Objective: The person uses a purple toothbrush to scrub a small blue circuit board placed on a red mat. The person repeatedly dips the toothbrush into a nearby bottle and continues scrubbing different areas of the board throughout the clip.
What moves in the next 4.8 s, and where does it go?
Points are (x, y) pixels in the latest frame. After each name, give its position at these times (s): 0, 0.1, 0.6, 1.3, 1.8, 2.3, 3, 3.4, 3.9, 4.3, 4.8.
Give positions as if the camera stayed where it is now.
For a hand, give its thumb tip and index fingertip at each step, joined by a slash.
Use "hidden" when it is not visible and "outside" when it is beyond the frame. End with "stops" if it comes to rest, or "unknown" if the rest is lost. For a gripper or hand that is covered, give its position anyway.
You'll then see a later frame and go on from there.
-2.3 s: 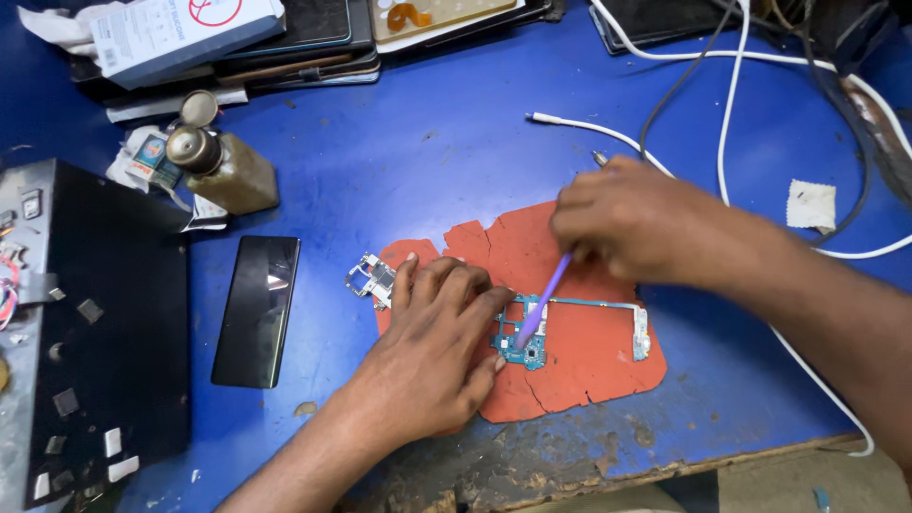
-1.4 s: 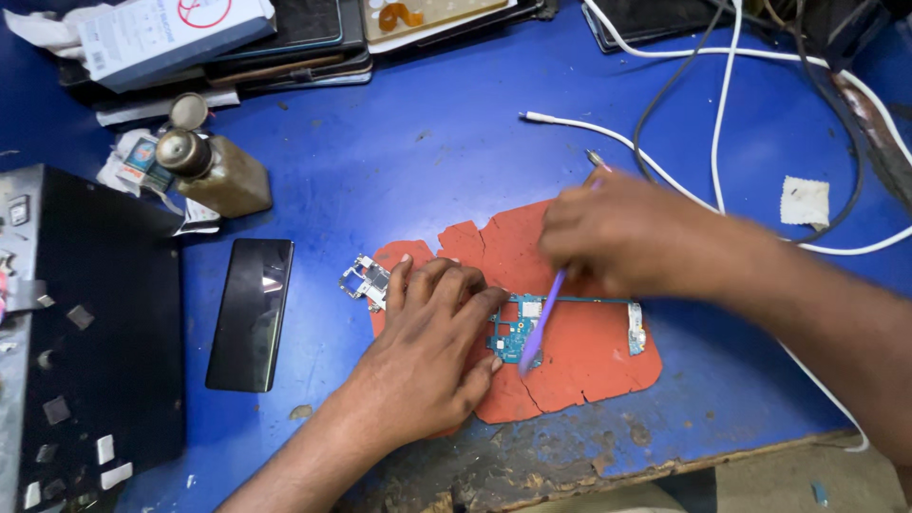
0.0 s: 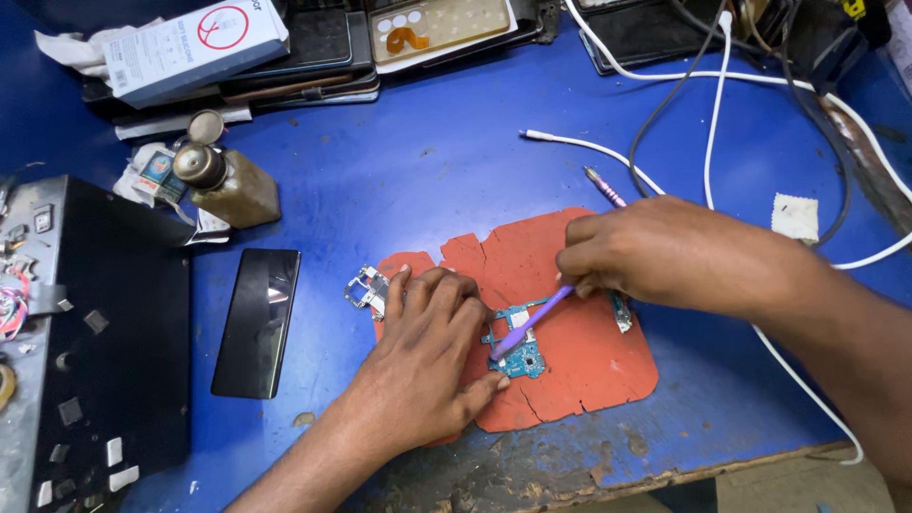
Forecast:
purple toothbrush: (544, 309) (562, 291) (546, 289) (563, 285) (577, 280) (551, 277) (537, 306) (543, 288) (536, 318) (547, 282) (531, 307)
left hand: (498, 385)/(480, 323) (502, 384)/(480, 318) (502, 386)/(479, 316) (500, 382)/(482, 314) (503, 384)/(481, 310) (484, 378)/(488, 301) (479, 368)/(490, 300) (479, 368)/(490, 300) (483, 369)/(491, 297) (479, 369)/(492, 298) (478, 374)/(481, 302)
right hand: (592, 288)/(586, 273) (586, 289)/(574, 268) (586, 284)/(584, 262) (600, 293)/(596, 274) (629, 283)/(627, 261) (596, 258)/(580, 243) (565, 294)/(560, 282) (572, 268)/(565, 263) (574, 287)/(570, 283) (575, 266)/(565, 262) (577, 274)/(572, 270)

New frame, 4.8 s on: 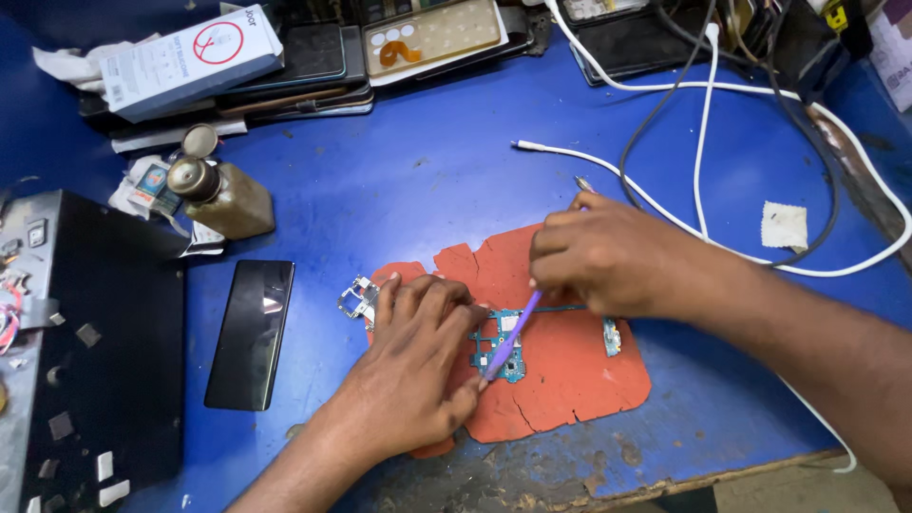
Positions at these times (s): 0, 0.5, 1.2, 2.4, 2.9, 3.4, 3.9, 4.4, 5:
purple toothbrush: (524, 316) (534, 292) (525, 318) (522, 308) (543, 281) (537, 303) (534, 320) (547, 309) (537, 321)
left hand: (472, 384)/(474, 312) (475, 385)/(476, 312) (475, 383)/(480, 310) (487, 385)/(480, 315) (488, 387)/(482, 318) (489, 388)/(481, 313) (489, 391)/(481, 313) (483, 381)/(480, 315) (484, 367)/(480, 314)

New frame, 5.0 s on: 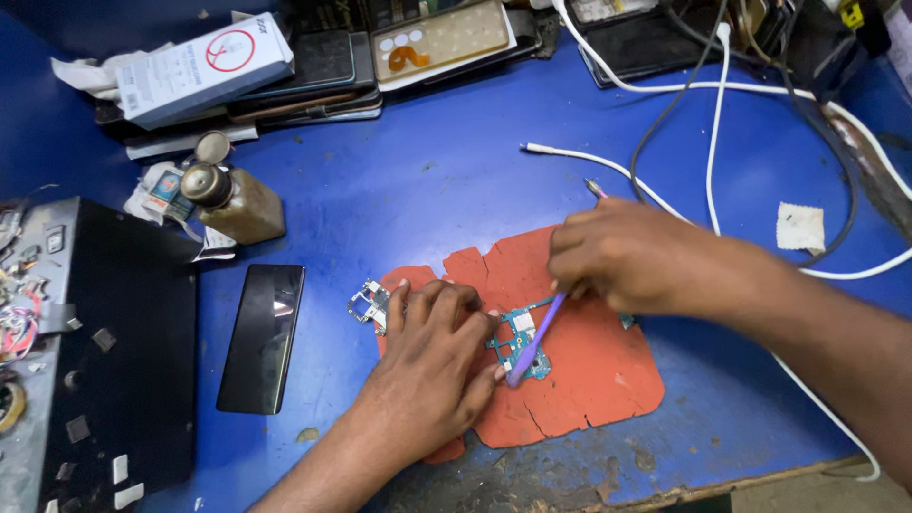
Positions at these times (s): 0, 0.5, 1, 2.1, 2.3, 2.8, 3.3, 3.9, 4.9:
purple toothbrush: (546, 325) (550, 323) (561, 310) (538, 335) (560, 309) (542, 334) (559, 305) (537, 315) (536, 339)
right hand: (584, 292)/(573, 290) (597, 283)/(577, 286) (587, 283)/(590, 282) (589, 293)/(577, 293) (585, 283)/(586, 280) (590, 293)/(583, 291) (599, 276)/(580, 277) (582, 274)/(568, 275) (569, 297)/(557, 293)

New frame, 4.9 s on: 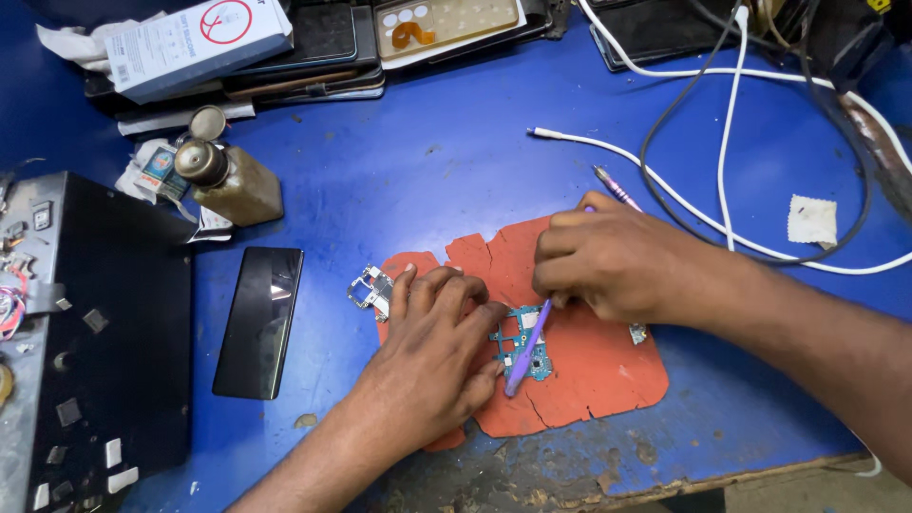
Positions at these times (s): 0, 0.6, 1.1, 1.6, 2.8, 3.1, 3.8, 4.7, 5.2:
purple toothbrush: (539, 329) (547, 302) (557, 306) (547, 327) (563, 304) (565, 298) (541, 318) (561, 295) (542, 327)
right hand: (572, 286)/(561, 282) (583, 286)/(577, 275) (579, 292)/(584, 279) (575, 285)/(572, 278) (590, 291)/(583, 275) (580, 299)/(582, 274) (575, 286)/(571, 278) (578, 298)/(579, 272) (580, 286)/(571, 280)

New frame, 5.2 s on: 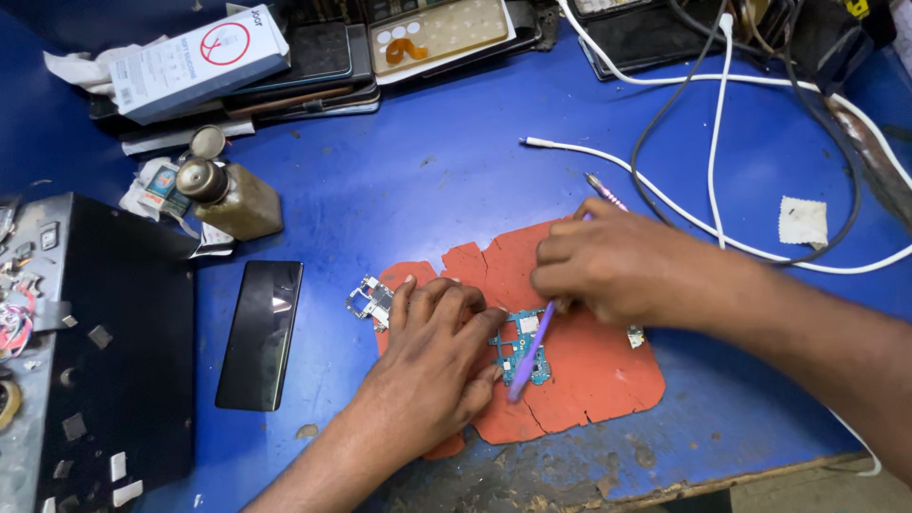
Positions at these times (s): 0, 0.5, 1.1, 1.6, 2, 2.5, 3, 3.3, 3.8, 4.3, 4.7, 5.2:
purple toothbrush: (540, 335) (557, 302) (565, 298) (546, 343) (556, 317) (541, 320) (553, 301) (547, 314) (541, 324) (550, 316) (564, 287) (549, 344)
right hand: (576, 294)/(568, 287) (583, 298)/(579, 276) (587, 298)/(585, 277) (588, 304)/(571, 298) (585, 301)/(576, 292) (583, 284)/(573, 279) (578, 298)/(572, 286) (578, 297)/(573, 287) (578, 289)/(565, 284) (590, 293)/(578, 284) (581, 280)/(583, 265) (583, 300)/(581, 292)

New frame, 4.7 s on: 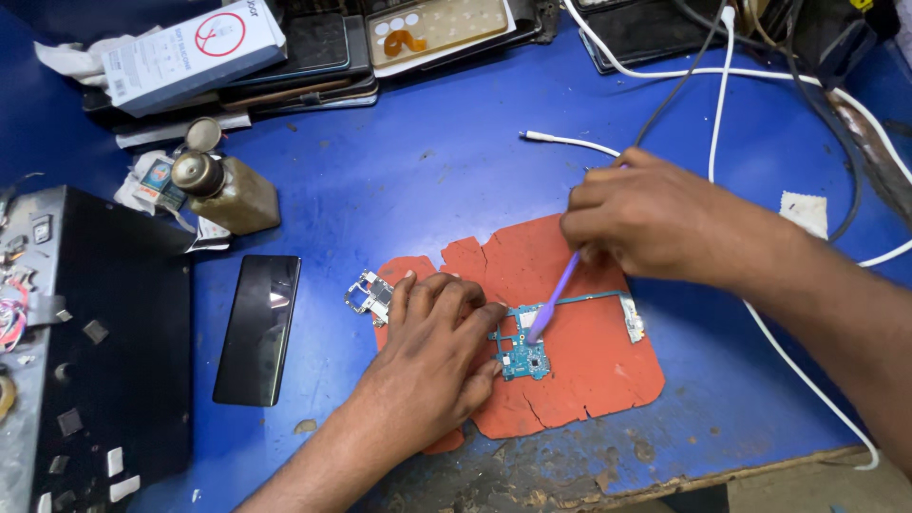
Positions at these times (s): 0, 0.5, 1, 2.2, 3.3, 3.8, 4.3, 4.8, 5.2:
purple toothbrush: (563, 282) (547, 339) (563, 302) (557, 284) (536, 332) (558, 286) (538, 332) (550, 292) (539, 318)
right hand: (579, 275)/(582, 261) (581, 295)/(579, 288) (584, 297)/(583, 278) (584, 285)/(581, 264) (573, 289)/(569, 284) (586, 268)/(578, 260) (580, 285)/(577, 280) (578, 288)/(574, 265) (579, 278)/(582, 270)

